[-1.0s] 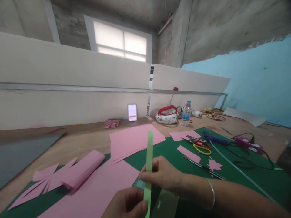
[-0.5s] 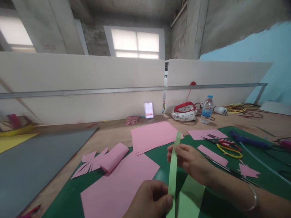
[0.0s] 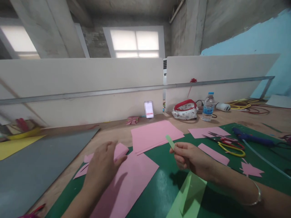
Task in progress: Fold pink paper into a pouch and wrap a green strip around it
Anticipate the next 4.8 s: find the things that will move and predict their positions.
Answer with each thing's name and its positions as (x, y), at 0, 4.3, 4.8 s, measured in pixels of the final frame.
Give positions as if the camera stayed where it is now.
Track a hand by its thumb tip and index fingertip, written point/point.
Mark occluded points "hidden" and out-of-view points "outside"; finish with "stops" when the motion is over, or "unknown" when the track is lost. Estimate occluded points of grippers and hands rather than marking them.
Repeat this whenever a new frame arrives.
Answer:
narrow green paper strip: (181, 162) (133, 201) (136, 207)
folded pink paper pouch: (118, 153) (158, 196) (158, 196)
blue hot glue gun: (251, 138) hidden (206, 113)
left hand: (124, 155)/(116, 142) (145, 178)/(152, 172) (152, 171)/(156, 186)

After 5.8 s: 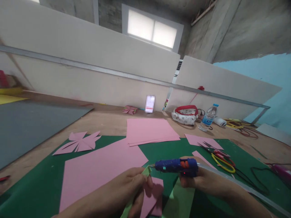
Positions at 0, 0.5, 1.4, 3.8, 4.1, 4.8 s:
narrow green paper strip: (130, 203) (129, 203) (131, 201) (175, 182) (202, 164) (198, 178)
folded pink paper pouch: (152, 196) (152, 196) (152, 196) (154, 197) (150, 190) (150, 175)
blue hot glue gun: (178, 167) (182, 169) (181, 172) (252, 159) stops
left hand: (151, 174)/(154, 191) (150, 176)/(150, 199) (152, 175)/(144, 204) (162, 211)/(159, 155) (144, 202)/(158, 168) (149, 180)/(157, 154)
right hand: (176, 184)/(181, 182) (180, 186)/(185, 180) (179, 190)/(181, 178) (163, 165)/(168, 164) (186, 149)/(190, 150) (182, 169)/(186, 171)

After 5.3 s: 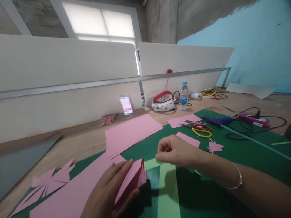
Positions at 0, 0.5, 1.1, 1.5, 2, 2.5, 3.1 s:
narrow green paper strip: (168, 162) (162, 168) (159, 172) hidden hidden hidden (181, 161)
folded pink paper pouch: (131, 182) (133, 184) (136, 186) (139, 186) (141, 186) (131, 196) (118, 177)
left hand: (136, 188)/(135, 163) (139, 192)/(136, 165) (141, 192)/(139, 168) (143, 191)/(140, 168) (144, 190)/(141, 167) (128, 169)/(111, 177) (141, 196)/(141, 191)
right hand: (157, 160)/(161, 161) (156, 167)/(160, 166) (155, 172)/(159, 172) (153, 182)/(156, 180) (153, 182)/(156, 179) (153, 192)/(150, 174) (142, 193)/(146, 198)

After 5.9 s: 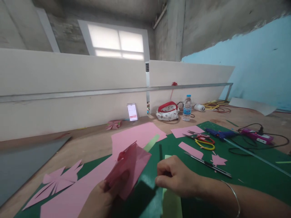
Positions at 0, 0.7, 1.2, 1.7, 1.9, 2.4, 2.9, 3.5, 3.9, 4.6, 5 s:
narrow green paper strip: hidden (145, 143) (150, 148) (145, 157) (132, 153) (120, 162) (122, 161) (139, 170) (146, 216) outside (169, 210)
folded pink paper pouch: hidden (126, 166) (146, 193) (151, 201) (142, 187) (139, 191) (138, 204) outside outside outside (135, 216)
right hand: (157, 184)/(166, 185) (154, 193)/(148, 183) (154, 182)/(152, 183) (147, 169)/(159, 186) (149, 198)/(157, 191) (150, 207)/(150, 191) (149, 186)/(152, 180) (148, 197)/(143, 193) (151, 195)/(140, 202) (145, 193)/(149, 198) (148, 202)/(155, 203)

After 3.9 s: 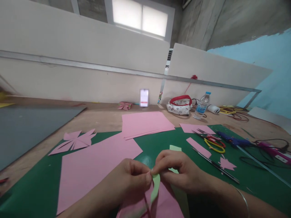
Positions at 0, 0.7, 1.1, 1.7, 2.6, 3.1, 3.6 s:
narrow green paper strip: (155, 191) (165, 202) (177, 193) (177, 188) (158, 163) (173, 180) (162, 172)
folded pink paper pouch: (155, 203) (149, 206) (143, 188) (147, 188) (139, 177) (152, 190) (146, 183)
right hand: (161, 175)/(150, 178) (154, 172)/(157, 177) (156, 180)/(162, 183) (158, 180)/(168, 176) (168, 178)/(167, 176) (159, 184)/(174, 182) (172, 192)/(174, 191)

